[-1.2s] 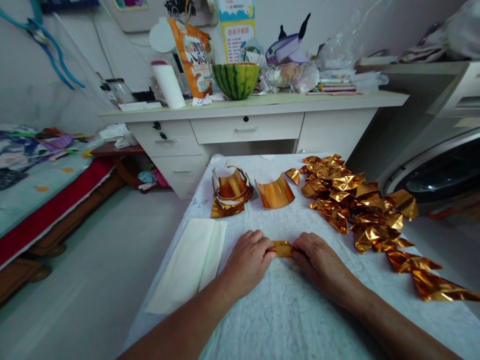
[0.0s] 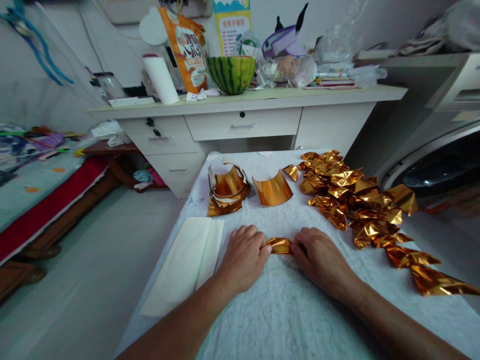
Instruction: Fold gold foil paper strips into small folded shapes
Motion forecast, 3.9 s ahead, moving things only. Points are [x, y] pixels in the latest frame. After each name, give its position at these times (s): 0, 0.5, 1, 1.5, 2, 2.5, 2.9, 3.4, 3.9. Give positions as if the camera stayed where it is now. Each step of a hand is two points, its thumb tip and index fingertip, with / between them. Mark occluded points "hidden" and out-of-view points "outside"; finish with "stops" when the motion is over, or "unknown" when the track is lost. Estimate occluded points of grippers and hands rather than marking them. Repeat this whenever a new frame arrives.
left hand: [268, 247]/[263, 253] [267, 246]/[262, 252] [262, 245]/[265, 244] [264, 246]/[270, 246] [268, 248]/[270, 246] [257, 246]/[270, 248] stops
right hand: [291, 243]/[297, 256] [292, 244]/[298, 255] [297, 244]/[297, 249] [295, 246]/[288, 253] [279, 243]/[285, 246] [278, 245]/[284, 242] [289, 245]/[288, 228] [302, 245]/[290, 220] [309, 247]/[293, 219]

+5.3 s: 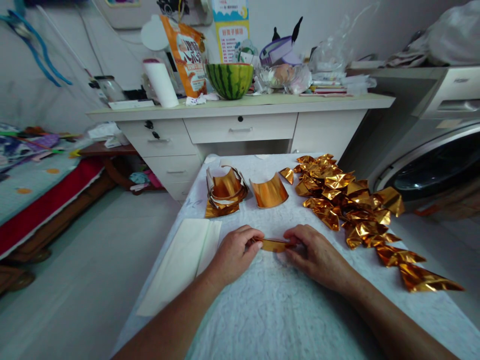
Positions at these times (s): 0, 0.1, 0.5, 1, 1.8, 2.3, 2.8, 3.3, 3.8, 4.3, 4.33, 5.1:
folded gold foil piece: [275, 245] [274, 245] [274, 245] [274, 245] [276, 249] [278, 251] [278, 252] [280, 253] [280, 257] stops
left hand: [260, 243]/[266, 241] [260, 243]/[266, 240] [261, 242]/[265, 245] [261, 243]/[264, 239] [266, 250]/[266, 241] [265, 257]/[268, 244] [262, 253]/[256, 247] [263, 256]/[260, 252] [266, 261]/[260, 256] [267, 263]/[260, 258] stops
right hand: [289, 251]/[285, 242] [290, 251]/[284, 240] [292, 248]/[293, 251] [289, 247]/[286, 245] [291, 252]/[291, 246] [296, 252]/[295, 245] [298, 258]/[296, 253] [300, 258]/[293, 251] [298, 259]/[295, 258] stops

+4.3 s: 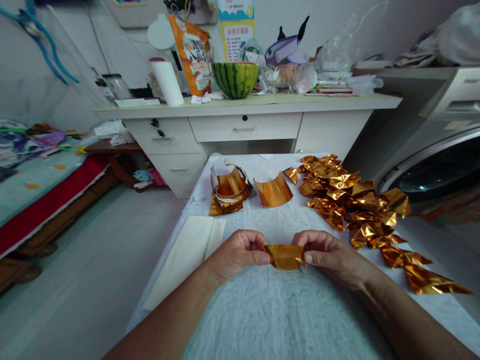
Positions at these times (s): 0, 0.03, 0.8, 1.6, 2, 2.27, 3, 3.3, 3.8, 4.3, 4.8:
folded gold foil piece: [286, 256] [286, 256] [285, 258] [285, 255] [284, 246] [283, 246] [277, 246] stops
left hand: [273, 261]/[265, 256] [273, 261]/[265, 256] [274, 261]/[266, 256] [274, 259]/[267, 249] [264, 253]/[274, 260] [267, 261]/[277, 255] [263, 243]/[268, 243] stops
right hand: [304, 258]/[300, 256] [304, 259]/[301, 257] [301, 260]/[302, 259] [298, 253]/[302, 246] [296, 240]/[297, 240] [291, 240]/[297, 245] [288, 246]/[288, 250] [288, 245]/[288, 250] [286, 247]/[287, 252] [288, 242]/[285, 243] [288, 242]/[286, 251]

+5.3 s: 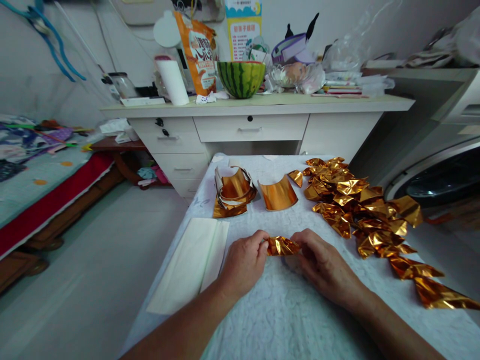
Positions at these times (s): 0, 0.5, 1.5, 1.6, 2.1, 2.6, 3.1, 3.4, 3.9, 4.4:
folded gold foil piece: [283, 246] [295, 221] [353, 172] [356, 172] hidden hidden hidden hidden hidden hidden
gold foil sheet: [278, 194] [278, 194] [278, 194] [278, 194] [278, 194] [278, 194] [279, 193] [281, 192] [299, 204] [295, 223]
left hand: [265, 244]/[271, 243] [266, 234]/[268, 229] [269, 248]/[273, 243] [269, 248]/[274, 243] [270, 249]/[275, 247] [269, 250]/[274, 248] [269, 252]/[275, 250] [269, 251]/[274, 250] [271, 249]/[273, 247] [269, 242]/[266, 230]
right hand: [299, 254]/[291, 246] [315, 235]/[309, 236] [370, 173]/[367, 169] [371, 176]/[368, 172] [327, 208]/[321, 207] [295, 201]/[301, 202] [300, 194]/[300, 201] [305, 192]/[303, 202] [328, 203]/[326, 207] [327, 219]/[326, 219]

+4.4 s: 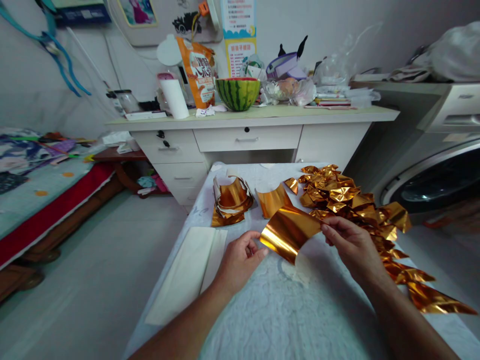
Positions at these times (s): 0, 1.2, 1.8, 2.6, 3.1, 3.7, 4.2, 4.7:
gold foil sheet: [290, 231] [288, 240] [281, 270] [284, 264] stops
left hand: [266, 250]/[263, 238] [254, 233]/[256, 234] [262, 253]/[266, 243] [266, 245]/[269, 241] [270, 255]/[266, 257] [269, 252]/[263, 260] [267, 251]/[267, 256] [267, 250]/[267, 255]
right hand: [320, 227]/[320, 226] [330, 251]/[329, 251] [311, 269]/[312, 272] [294, 249]/[301, 247] [298, 248]/[297, 232] [295, 251]/[301, 260] stops

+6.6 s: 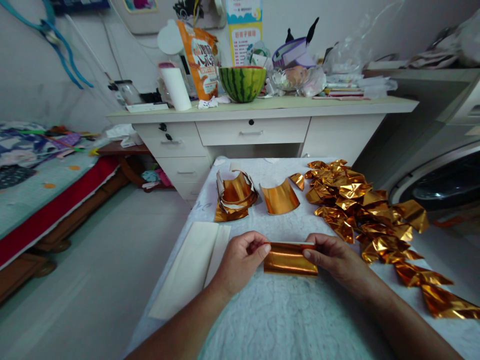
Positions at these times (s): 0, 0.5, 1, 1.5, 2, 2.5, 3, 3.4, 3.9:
right hand: [303, 251]/[308, 258] [302, 251]/[307, 257] [303, 250]/[307, 258] [304, 247]/[307, 253] [305, 246]/[307, 254] [305, 244]/[307, 254] [297, 246]/[299, 253] [297, 247]/[298, 253] [299, 247]/[298, 246]

